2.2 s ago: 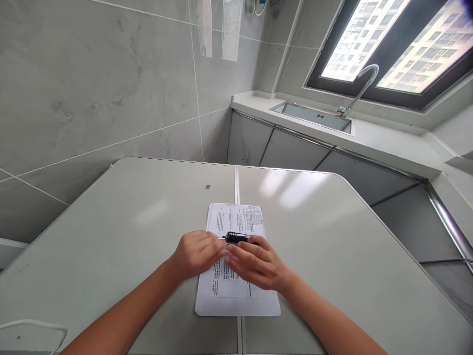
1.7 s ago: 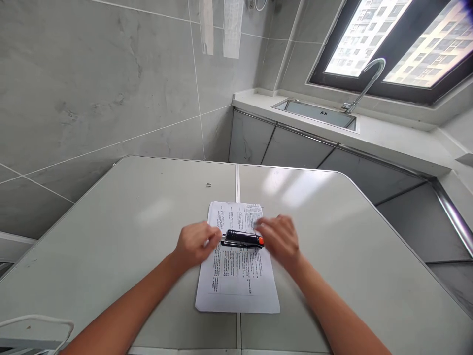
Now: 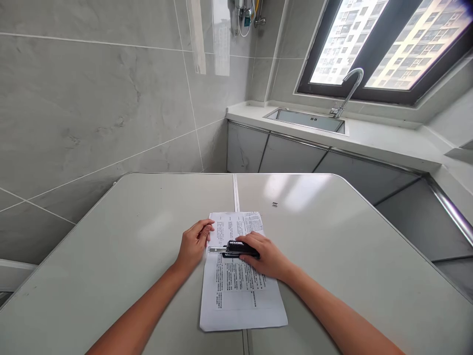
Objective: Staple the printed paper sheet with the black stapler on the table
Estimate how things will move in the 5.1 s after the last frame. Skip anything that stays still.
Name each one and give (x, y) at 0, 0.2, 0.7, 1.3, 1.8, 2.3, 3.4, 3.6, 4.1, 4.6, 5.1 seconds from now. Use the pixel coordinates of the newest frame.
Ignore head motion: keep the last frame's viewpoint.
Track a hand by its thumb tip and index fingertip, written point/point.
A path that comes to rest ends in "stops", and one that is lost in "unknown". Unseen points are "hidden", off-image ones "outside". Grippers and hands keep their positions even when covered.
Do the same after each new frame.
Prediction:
black stapler with orange button: (241, 249) (243, 250) (247, 243) (246, 247) (249, 245) (250, 244) (277, 218) (284, 220) (273, 229) (267, 231) (267, 231)
left hand: (210, 227)/(216, 222) (209, 227)/(217, 220) (221, 238)/(224, 236) (227, 246)/(228, 244) (218, 245)/(225, 245) (219, 246)/(231, 245) (233, 262)/(239, 243) (230, 260)/(237, 238) (229, 263)/(236, 241) stops
right hand: (242, 257)/(236, 242) (244, 255)/(239, 245) (248, 247)/(244, 239) (248, 250)/(242, 242) (250, 248)/(246, 240) (250, 249)/(247, 239) (272, 223)/(275, 213) (279, 225)/(280, 215) (266, 234)/(260, 222) (264, 233)/(255, 225) (264, 232)/(255, 224)

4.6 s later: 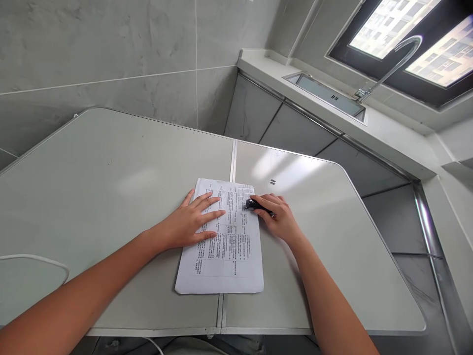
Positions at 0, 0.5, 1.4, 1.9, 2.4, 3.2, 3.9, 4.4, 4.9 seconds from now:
black stapler with orange button: (258, 206) (258, 206) (252, 205) (272, 196) (208, 221) (273, 238) stops
printed paper sheets: (222, 236) (222, 236) (222, 236) (222, 236) (222, 236) (222, 236) (222, 236) (222, 236) (278, 251)
left hand: (216, 234)/(227, 214) (216, 234)/(227, 214) (215, 233)/(225, 213) (214, 228)/(224, 207) (164, 166)/(153, 186) stops
right hand: (258, 208)/(250, 198) (258, 207)/(250, 198) (256, 208)/(247, 202) (278, 200)/(278, 196) (213, 229)/(214, 227) (298, 210)/(290, 211) (302, 193)/(304, 200) (302, 192)/(304, 201) (258, 210)/(248, 198)

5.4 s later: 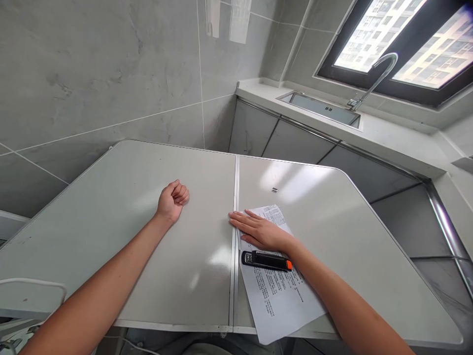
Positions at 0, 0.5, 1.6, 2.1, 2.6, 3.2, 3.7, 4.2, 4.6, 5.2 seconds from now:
printed paper sheets: (276, 272) (276, 273) (256, 271) (202, 266) (202, 259) stops
small strip of staples: (274, 189) (274, 189) (274, 189) (274, 189) (263, 188) (249, 186) (207, 180) stops
left hand: (181, 182)/(171, 196) (182, 182)/(171, 197) (183, 182)/(172, 197) (170, 177)/(160, 193) (190, 185)/(178, 200) (202, 199)/(187, 205) (202, 197)/(190, 205) (199, 195)/(188, 204) (199, 194)/(192, 202) (202, 198)/(202, 201)
right hand: (243, 238)/(231, 220) (247, 226)/(239, 211) (228, 241)/(213, 225) (185, 229)/(178, 214) (251, 192)/(247, 187) (250, 188)/(246, 184) (210, 182)/(205, 178) (282, 196)/(281, 197) (289, 200)/(288, 200) (260, 207)/(260, 211)

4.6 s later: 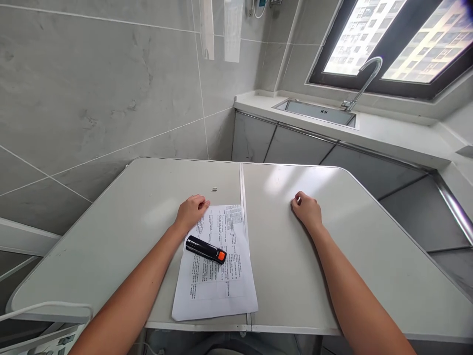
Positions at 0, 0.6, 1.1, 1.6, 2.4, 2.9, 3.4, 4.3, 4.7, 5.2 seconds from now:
black stapler with orange button: (205, 250) (205, 250) (205, 250) (205, 250) (205, 250) (205, 250) (240, 235) (242, 219) stops
printed paper sheets: (217, 261) (217, 261) (217, 260) (217, 261) (242, 248) (250, 246) stops
left hand: (209, 202)/(203, 209) (212, 205)/(212, 208) (209, 202)/(211, 206) (211, 203)/(212, 205) (214, 208)/(215, 210) (219, 218)/(223, 220) (219, 219)/(223, 221) (226, 227)/(224, 220) stops
right hand: (295, 201)/(294, 202) (268, 209)/(268, 213) (242, 228)/(244, 231) (242, 234)/(241, 230) (267, 234)/(268, 236) (270, 225)/(273, 229) (247, 239)/(243, 234) (261, 214)/(257, 220) (265, 212)/(265, 224) (250, 219)/(247, 209)

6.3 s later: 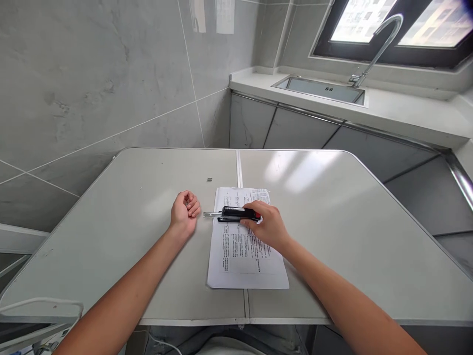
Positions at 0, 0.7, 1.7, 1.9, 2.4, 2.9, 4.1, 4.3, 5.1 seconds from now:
left hand: (194, 194)/(189, 201) (218, 218)/(214, 218) (201, 191)/(205, 190) (205, 187)/(211, 181) (204, 192)/(209, 193) (206, 195)/(209, 193) (222, 214)/(225, 211) (221, 214)/(224, 211) (217, 217)/(222, 214)
right hand: (244, 218)/(243, 212) (234, 230)/(225, 221) (284, 189)/(280, 190) (280, 188)/(276, 187) (282, 188)/(276, 180) (249, 214)/(246, 205) (246, 214)/(241, 205) (246, 214)/(242, 205) (248, 212)/(244, 202)

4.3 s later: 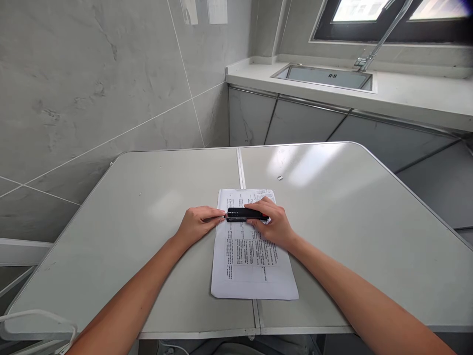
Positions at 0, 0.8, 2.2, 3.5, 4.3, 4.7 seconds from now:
black stapler with orange button: (246, 215) (248, 214) (236, 231) (279, 200) (269, 207) (262, 205)
left hand: (223, 219)/(226, 215) (219, 221)/(224, 219) (221, 223)/(219, 230) (219, 228)/(232, 214) (235, 243)/(245, 222) (243, 248)/(253, 223)
right hand: (249, 217)/(244, 208) (251, 215)/(247, 205) (241, 233)/(237, 224) (278, 204)/(276, 197) (268, 209)/(257, 199) (265, 209)/(252, 200)

